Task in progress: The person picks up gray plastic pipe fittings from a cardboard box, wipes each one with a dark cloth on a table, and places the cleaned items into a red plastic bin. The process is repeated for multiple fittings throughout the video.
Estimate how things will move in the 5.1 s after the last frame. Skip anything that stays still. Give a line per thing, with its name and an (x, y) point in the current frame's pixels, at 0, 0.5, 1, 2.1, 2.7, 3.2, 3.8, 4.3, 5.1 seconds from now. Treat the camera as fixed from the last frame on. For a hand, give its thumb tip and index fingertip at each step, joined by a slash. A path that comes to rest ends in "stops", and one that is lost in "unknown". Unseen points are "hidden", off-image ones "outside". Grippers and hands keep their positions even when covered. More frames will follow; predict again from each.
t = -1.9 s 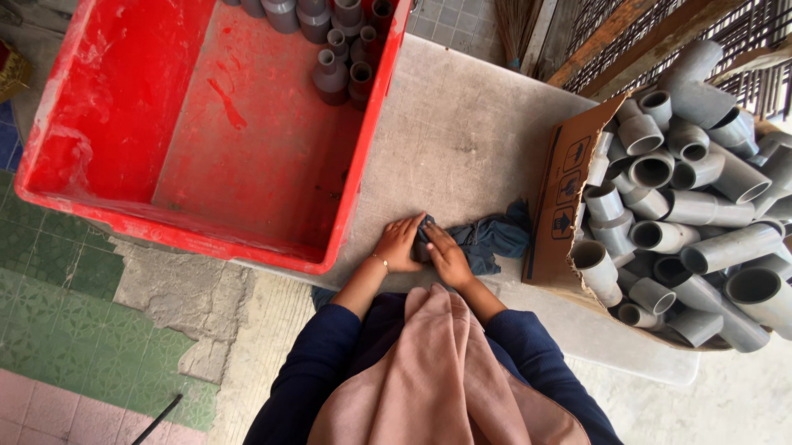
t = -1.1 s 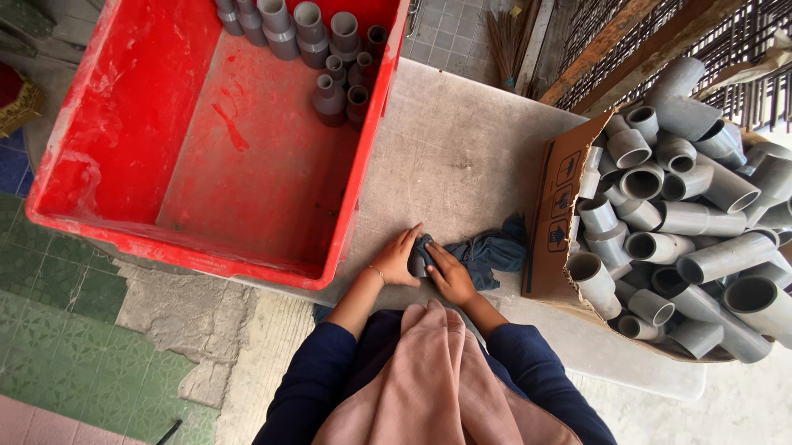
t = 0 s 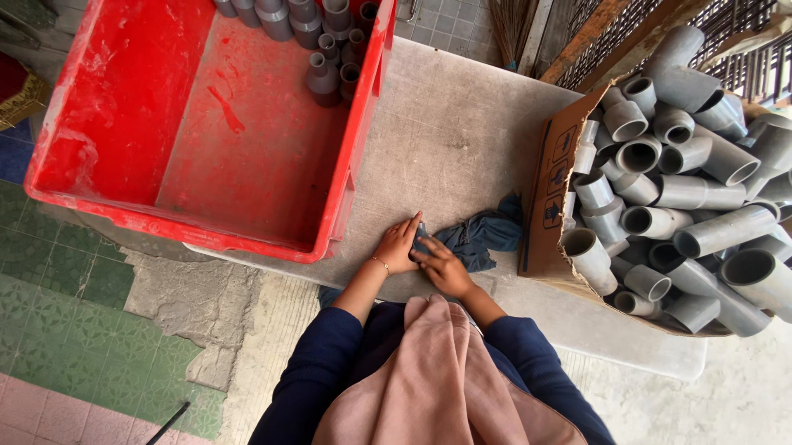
small gray reducer fitting: (420, 240) (427, 243) (465, 238) (290, 61) (310, 55) (309, 48) (310, 41) stops
dark blue cloth: (480, 236) (490, 233) (465, 227) stops
gray tee pipe fitting: (725, 231) (725, 231) (725, 231) (725, 231) (725, 231) (725, 231) (725, 231) (725, 231) (704, 235)
left hand: (426, 269)/(430, 207) (435, 270)/(437, 212) (468, 262)/(469, 215) (290, 75)/(287, 22) (306, 55)/(298, 23) (304, 51)/(310, 22) (327, 64)/(332, 65) (522, 197)/(550, 177) (669, 243)/(766, 220)
right hand: (417, 265)/(403, 253) (440, 267)/(428, 235) (477, 231)/(454, 226) (286, 69)/(290, 47) (277, 80)/(292, 66) (248, 60)/(269, 55) (296, 70)/(308, 54) (525, 198)/(542, 177) (663, 270)/(760, 203)

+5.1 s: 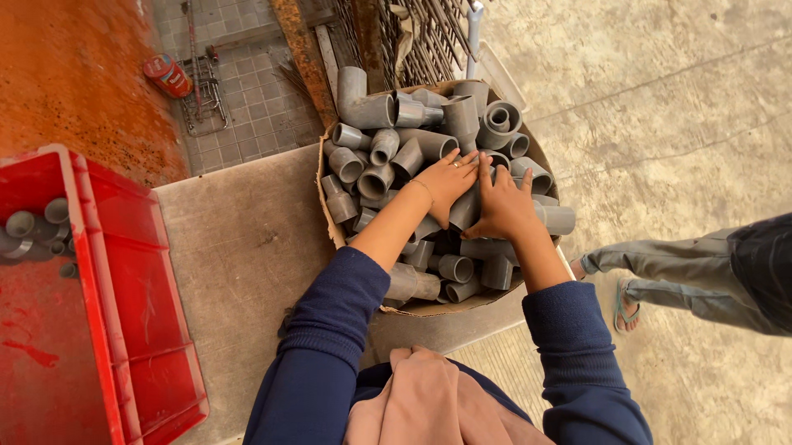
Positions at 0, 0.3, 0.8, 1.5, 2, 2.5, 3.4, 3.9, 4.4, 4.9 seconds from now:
dark blue cloth: (286, 324) (286, 324) (286, 324) (324, 293) (288, 320) (292, 323) (300, 304) (295, 325) (294, 321) (300, 304)
gray tee pipe fitting: (468, 203) (455, 213) (316, 268) (255, 339) (267, 332) (274, 331) (277, 337) (262, 350) (266, 355) (271, 348)
left hand: (447, 227)/(490, 170) (444, 265)/(467, 172) (334, 321)/(275, 241) (278, 380)/(227, 315) (293, 372)/(245, 309) (291, 375)/(250, 307) (297, 376)/(252, 311) (287, 395)/(240, 335) (286, 387)/(248, 328) (291, 386)/(247, 326)
right hand: (460, 248)/(483, 157) (464, 264)/(464, 162) (341, 297)/(338, 210) (319, 317)/(311, 309) (263, 368)/(249, 355) (281, 389)/(267, 378) (274, 338)/(268, 308) (286, 397)/(265, 378) (257, 375)/(244, 348) (288, 343)/(291, 322)

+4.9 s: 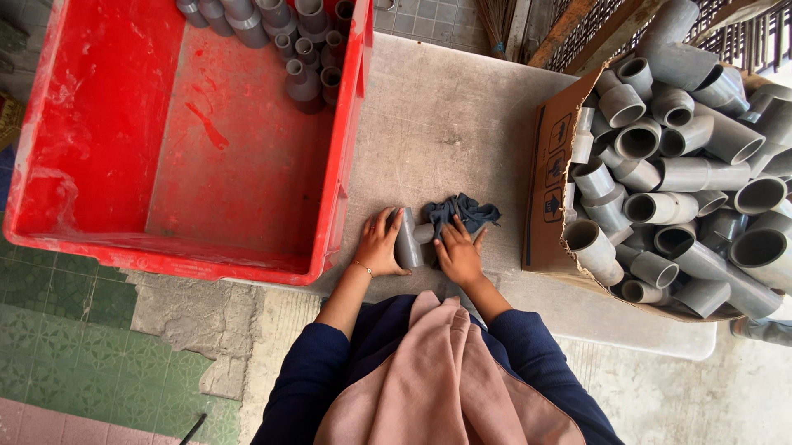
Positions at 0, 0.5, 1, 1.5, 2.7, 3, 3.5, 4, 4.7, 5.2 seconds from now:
dark blue cloth: (460, 214) (460, 214) (449, 226) (467, 215) (464, 220) (471, 220) (481, 221) stops
gray tee pipe fitting: (410, 237) (411, 238) (409, 237) (412, 237) (405, 248) (402, 248) (422, 259) (430, 257) (425, 257) (435, 247)
left hand: (411, 280)/(407, 206) (409, 283)/(408, 208) (412, 277)/(414, 205) (413, 278)/(407, 209) (417, 290)/(403, 215) (417, 264)/(405, 219) (426, 270)/(431, 231) (425, 263)/(429, 237) (423, 263)/(423, 226) (427, 258)/(428, 235)
right hand: (430, 242)/(435, 225) (432, 245)/(428, 219) (424, 268)/(412, 247) (466, 245)/(463, 235) (415, 256)/(403, 236) (401, 248)/(391, 232) (416, 261)/(428, 249) (441, 264)/(439, 255) (416, 241)/(418, 238) (430, 265)/(425, 236)

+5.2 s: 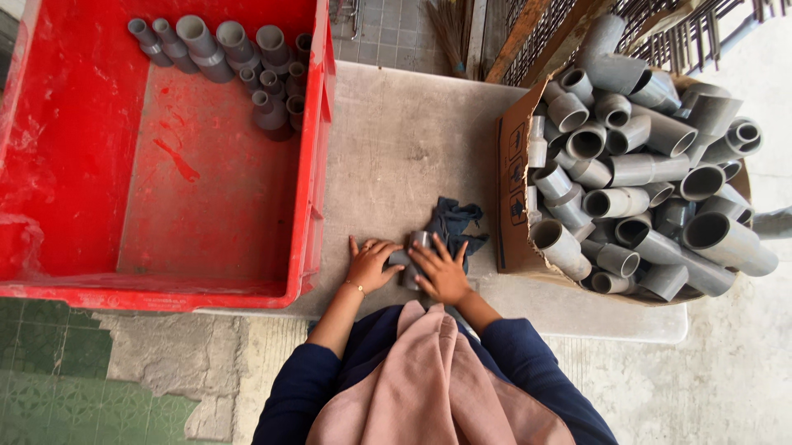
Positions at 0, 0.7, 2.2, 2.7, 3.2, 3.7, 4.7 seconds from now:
gray tee pipe fitting: (413, 260) (410, 251) (410, 238) (412, 251) (409, 258) (415, 233) (261, 174)
left hand: (406, 272)/(406, 248) (404, 265)/(404, 245) (410, 262)/(402, 241) (415, 272)/(402, 253) (414, 278)/(403, 257) (425, 253)/(405, 248) (246, 181)/(265, 178)
right hand: (409, 277)/(402, 249) (408, 267)/(419, 231) (423, 279)/(403, 266) (434, 238)/(423, 222) (398, 255)/(392, 222) (444, 238)/(454, 220) (257, 190)/(241, 133)

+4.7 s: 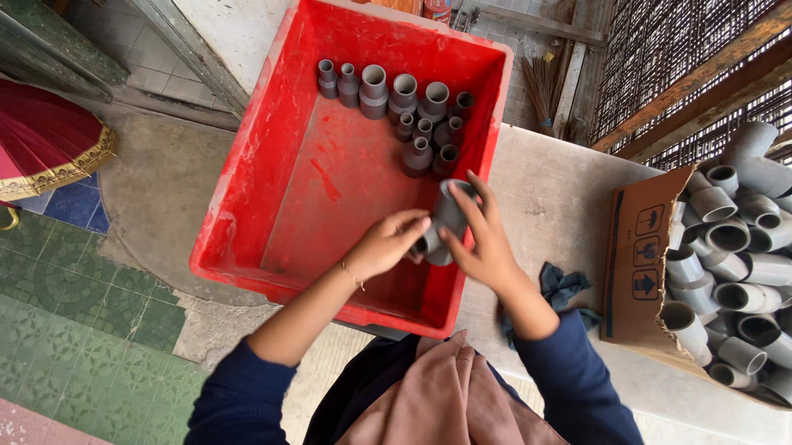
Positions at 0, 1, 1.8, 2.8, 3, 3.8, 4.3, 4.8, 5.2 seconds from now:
dark blue cloth: (557, 297) (557, 297) (557, 297) (557, 297) (557, 297) (557, 297) (559, 304) (577, 302) (570, 303)
gray tee pipe fitting: (447, 222) (444, 185) (438, 200) hidden hidden hidden hidden (469, 208) (469, 208)
wide gray pipe coupling: (746, 298) (746, 298) (746, 298) (746, 298) (752, 293) (666, 321) (503, 297) (516, 298) (512, 298)
left hand: (430, 225)/(436, 223) (454, 223)/(442, 202) (443, 225)/(443, 174) (679, 314)/(750, 278) (684, 319)/(786, 286) (647, 376)/(650, 275) (511, 333)/(497, 266) (523, 336)/(512, 267) (518, 334)/(503, 268)
right hand: (443, 236)/(451, 189) (435, 224)/(438, 204) (450, 197)/(437, 169) (711, 299)/outside (712, 304)/outside (642, 368)/(734, 302) (508, 335)/(511, 294) (536, 315)/(526, 294) (530, 325)/(520, 291)

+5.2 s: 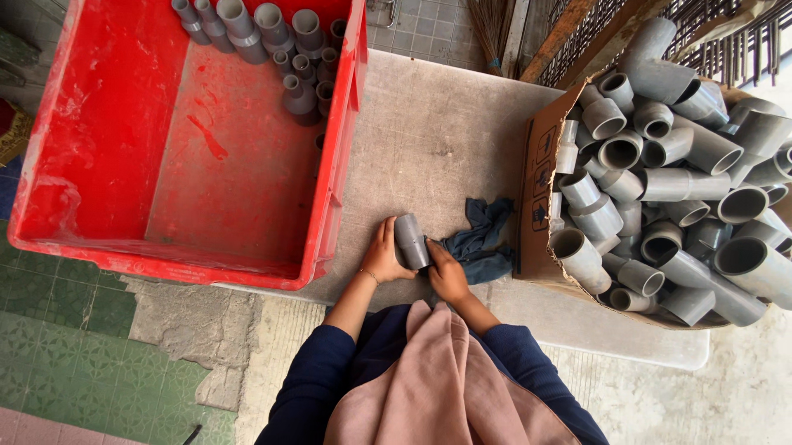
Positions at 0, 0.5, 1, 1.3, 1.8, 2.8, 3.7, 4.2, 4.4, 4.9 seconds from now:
left hand: (419, 279)/(400, 212) (417, 280)/(399, 215) (421, 286)/(409, 219) (419, 285)/(409, 221) (415, 286)/(413, 219) (420, 285)/(419, 215) (418, 282)/(419, 216) (420, 286)/(419, 213) (420, 286)/(423, 216) (423, 285)/(416, 212)
right hand: (431, 268)/(419, 235) (439, 261)/(422, 232) (412, 250)/(412, 219) (423, 254)/(426, 225) (452, 246)/(447, 240) (425, 273)/(417, 233) (423, 272)/(414, 239) (407, 278)/(395, 260) (435, 242)/(433, 217) (427, 231)/(419, 216)

